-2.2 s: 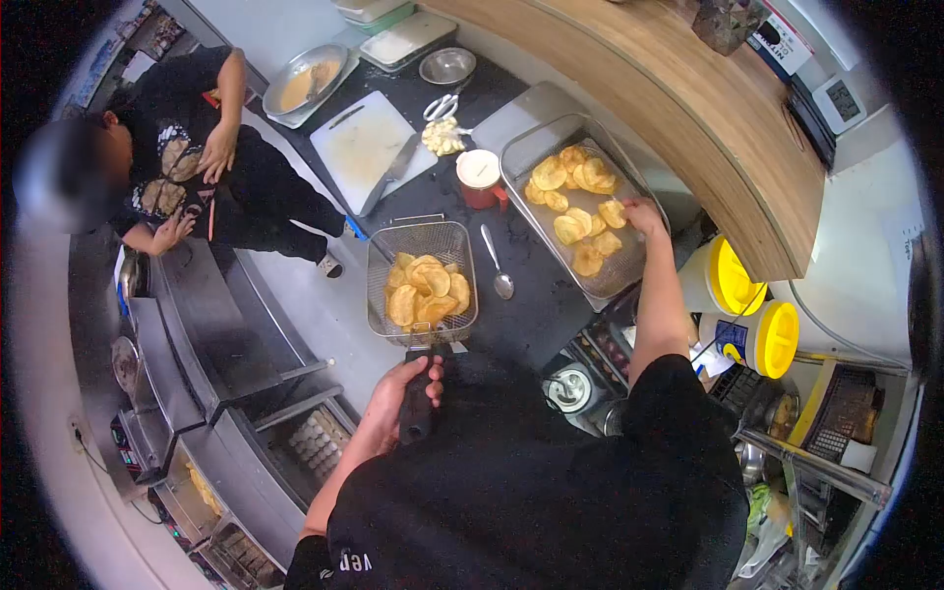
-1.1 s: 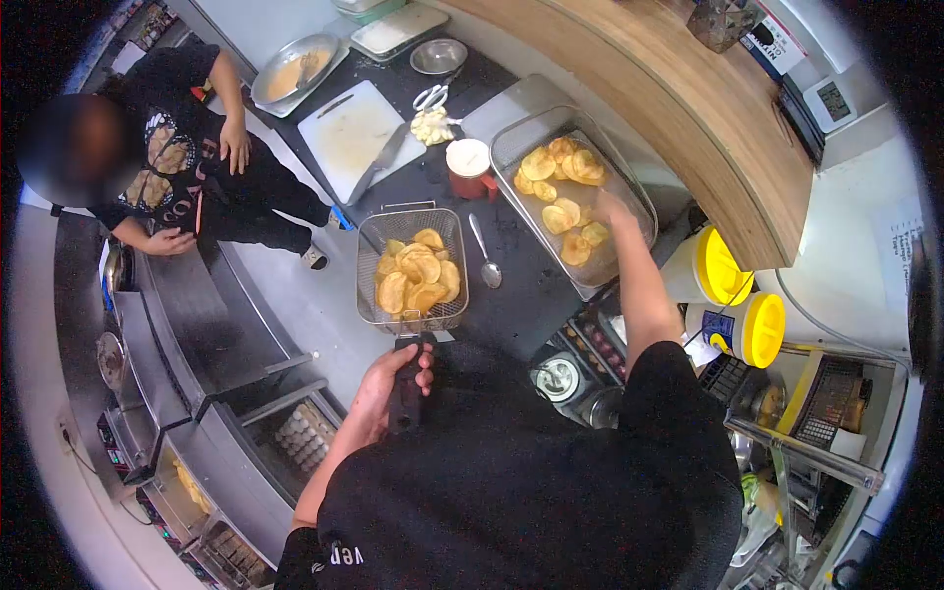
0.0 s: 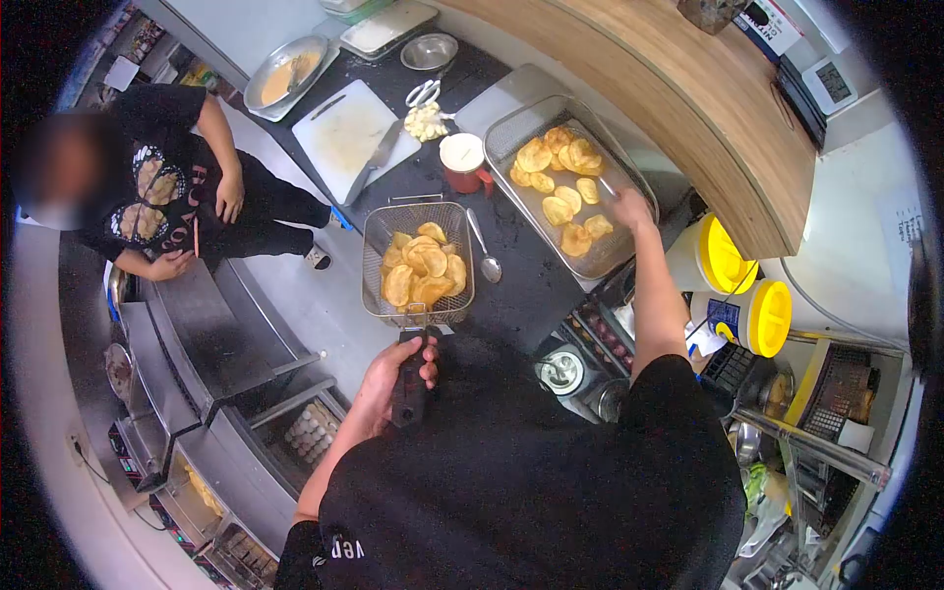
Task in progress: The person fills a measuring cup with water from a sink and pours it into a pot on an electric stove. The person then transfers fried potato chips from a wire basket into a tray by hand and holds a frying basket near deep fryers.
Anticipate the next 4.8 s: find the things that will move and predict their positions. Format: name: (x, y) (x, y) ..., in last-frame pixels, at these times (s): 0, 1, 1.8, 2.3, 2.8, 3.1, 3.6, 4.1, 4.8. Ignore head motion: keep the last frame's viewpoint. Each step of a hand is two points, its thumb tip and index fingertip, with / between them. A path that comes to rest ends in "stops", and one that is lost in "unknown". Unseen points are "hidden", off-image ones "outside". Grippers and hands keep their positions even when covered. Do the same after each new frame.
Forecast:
wire frying basket of potato chips: (419, 263) (417, 265) (413, 265) (419, 264) (416, 266) (407, 267) (416, 260) (385, 291) (244, 435)
fried potato chip: (575, 240) (573, 238) (609, 189) (611, 199) (611, 199) (611, 199) hidden hidden hidden
fried potato chip: (584, 156) (584, 156) (584, 156) (584, 156) (587, 160) (599, 141) (589, 153) hidden hidden
left hand: (418, 339)/(434, 342) (415, 340)/(430, 344) (413, 339)/(428, 343) (416, 338)/(431, 342) (415, 342)/(429, 347) (411, 340)/(426, 342) (417, 331)/(430, 337) (400, 353)/(417, 368) (270, 474)/(282, 468)
right hand: (612, 198)/(612, 187) (562, 235)/(573, 220) (604, 195)/(615, 196) (582, 241)/(592, 231) (578, 164)/(583, 158) (611, 146)/(606, 147) (584, 199)/(588, 190) (481, 203)/(479, 197) (289, 461)/(309, 459)

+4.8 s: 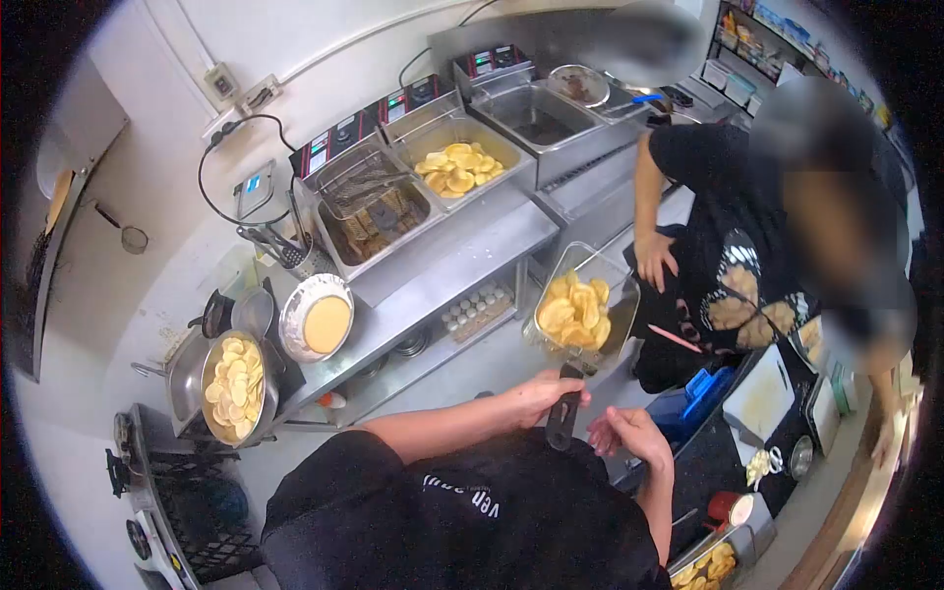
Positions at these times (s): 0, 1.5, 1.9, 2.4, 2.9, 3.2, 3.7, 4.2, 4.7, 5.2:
wire frying basket of potato chips: (581, 307) (519, 91) (528, 103) stops
metal tongs: (366, 187) (366, 187) (366, 187) (366, 187) (371, 188) (358, 186) (483, 136) (480, 162) (489, 154) (473, 166)
left hand: (585, 379)/(585, 392) (424, 240)/(430, 245) (415, 239)/(418, 244) (425, 228)/(430, 233) (392, 251)/(396, 255) (383, 244)/(350, 218) (404, 210)/(390, 193) (406, 201)/(400, 195) (399, 202)/(403, 192) (398, 204)/(405, 201)
right hand: (604, 415)/(591, 425) (562, 65)/(551, 77) (580, 77)/(570, 87) (581, 48)/(584, 45) (396, 184)/(397, 171) (385, 174)/(390, 174) (510, 136)/(520, 137) (505, 150)/(513, 148) (517, 144)/(521, 144) (505, 158)/(510, 159)

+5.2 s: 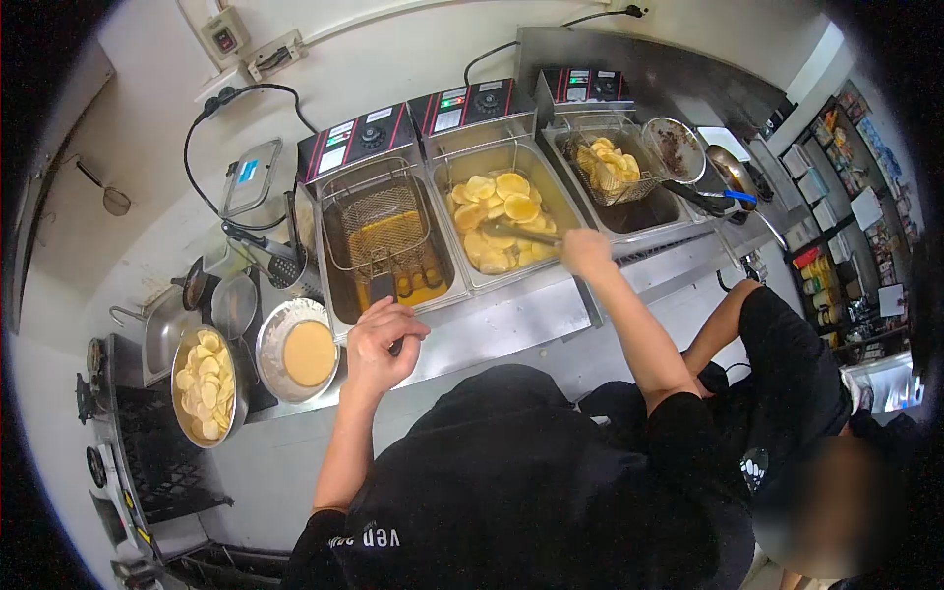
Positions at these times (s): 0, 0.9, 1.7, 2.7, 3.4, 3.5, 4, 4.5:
metal tongs: (524, 233) (531, 249) (541, 246) (511, 221) (511, 204) (519, 199) (519, 198) (508, 233)
right hand: (566, 246)/(571, 248) (577, 248)/(578, 246) (586, 249)/(586, 247) (559, 220)/(558, 222) (569, 199)/(566, 197) (576, 199)/(567, 192) (568, 208)/(566, 205) (556, 238)/(556, 241)

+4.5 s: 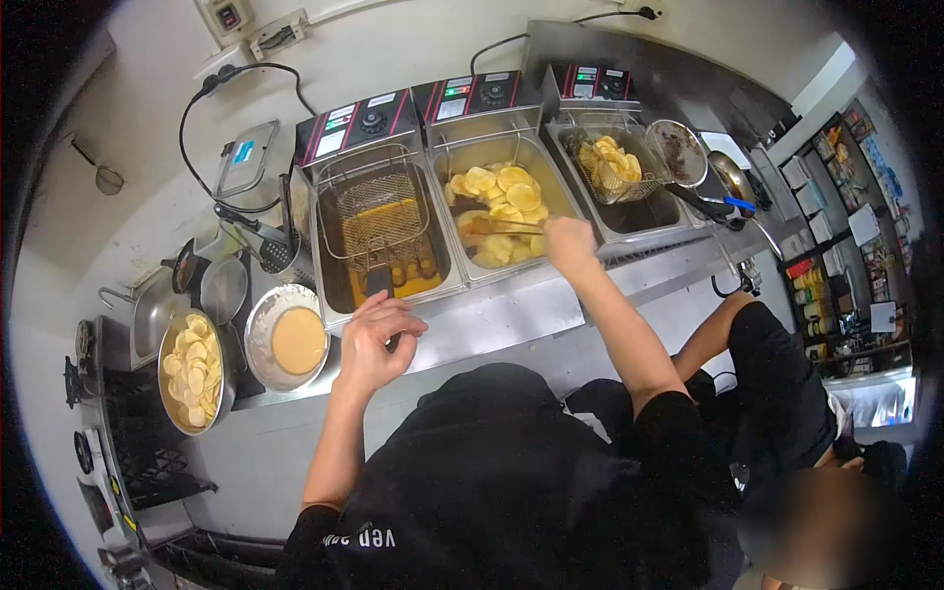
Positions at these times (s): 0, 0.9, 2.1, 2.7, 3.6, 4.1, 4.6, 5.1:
metal tongs: (507, 227) (555, 231) (529, 234) (550, 213) (545, 210) (551, 199) (528, 217) (514, 243)
right hand: (556, 235)/(556, 238) (598, 240)/(598, 242) (578, 242)/(579, 245) (595, 233)/(595, 233) (589, 233)/(589, 236) (601, 217)/(601, 221) (591, 223)/(593, 226) (566, 252)/(567, 256)

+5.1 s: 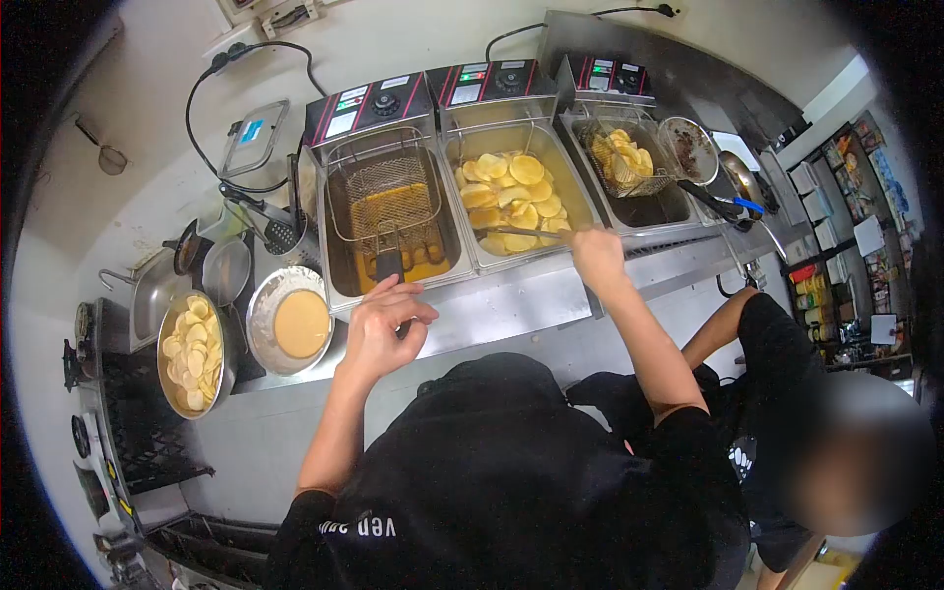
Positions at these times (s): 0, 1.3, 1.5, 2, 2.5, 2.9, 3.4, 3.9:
metal tongs: (527, 232) (582, 197) (581, 202) (577, 205) (591, 197) (589, 178) (565, 147) (569, 171)
right hand: (579, 242)/(579, 247) (618, 225)/(625, 227) (611, 226)/(621, 234) (601, 225)/(613, 230) (627, 221)/(632, 216) (633, 211)/(640, 209) (603, 164)/(606, 167) (619, 189)/(621, 184)

